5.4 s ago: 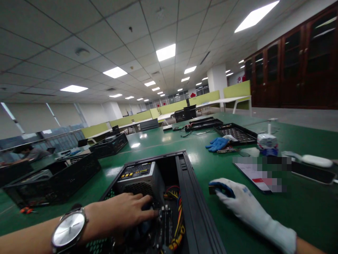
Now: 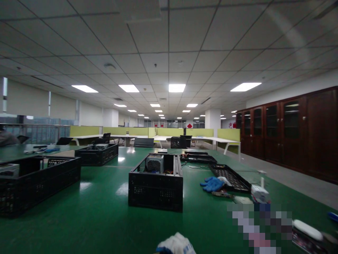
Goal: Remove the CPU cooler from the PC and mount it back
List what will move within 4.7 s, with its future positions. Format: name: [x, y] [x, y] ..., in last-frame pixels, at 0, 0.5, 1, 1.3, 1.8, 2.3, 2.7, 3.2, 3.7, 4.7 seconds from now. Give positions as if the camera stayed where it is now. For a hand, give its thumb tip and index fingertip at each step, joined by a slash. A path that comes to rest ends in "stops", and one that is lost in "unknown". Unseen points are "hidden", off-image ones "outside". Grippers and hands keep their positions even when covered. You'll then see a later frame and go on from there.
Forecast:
small square CPU chip: hidden hidden hidden outside outside outside outside outside outside [174, 242]

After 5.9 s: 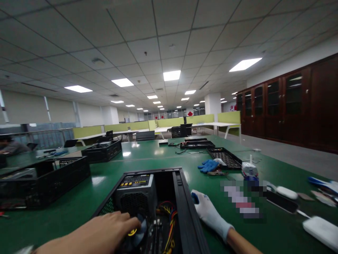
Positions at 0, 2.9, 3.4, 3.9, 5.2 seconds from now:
CPU cooler with fan and heatsink: hidden hidden [130, 224] [130, 233] [133, 227]
small square CPU chip: hidden [119, 206] [216, 210] [207, 220] [204, 231]
right hand: [187, 202]/[189, 203] [127, 213]/[127, 202] [220, 208]/[217, 199] [211, 218]/[205, 213] [215, 237]/[204, 229]

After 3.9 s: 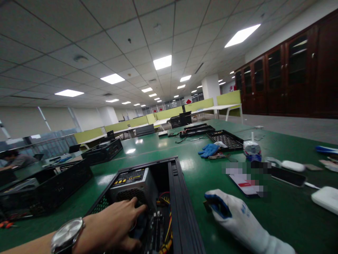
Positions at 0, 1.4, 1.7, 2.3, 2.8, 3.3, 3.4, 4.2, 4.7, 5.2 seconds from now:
open black PC case: [145, 212] [145, 212] [146, 200] [156, 158] stops
CPU cooler with fan and heatsink: [132, 227] [144, 188] stops
small square CPU chip: [208, 206] [208, 216] [212, 204] [198, 204] [168, 200] [159, 198] [160, 198] [163, 198] [164, 200] [166, 201]
right hand: [213, 204]/[206, 200] [219, 221]/[208, 214] [213, 209]/[208, 199] [203, 205]/[198, 200] [172, 200]/[168, 197] [159, 199]/[158, 197] [160, 199]/[159, 197] [162, 200]/[161, 199] [165, 201]/[163, 199] [166, 201]/[165, 197]

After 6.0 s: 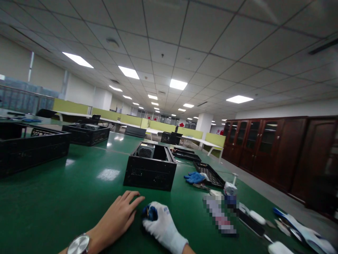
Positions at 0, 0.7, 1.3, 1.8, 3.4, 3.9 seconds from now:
open black PC case: [151, 167] [153, 167] [138, 202] [142, 219] stops
CPU cooler with fan and heatsink: hidden hidden [134, 193] [118, 229] hidden hidden
small square CPU chip: [146, 213] [189, 208] [194, 207] hidden hidden hidden
left hand: [133, 209]/[146, 198] [154, 164]/[151, 160] [120, 245]/[132, 223] outside/[131, 240] unknown
right hand: [147, 220]/[147, 216] [187, 210]/[187, 207] [192, 211]/[192, 204] [189, 213]/[188, 212] unknown

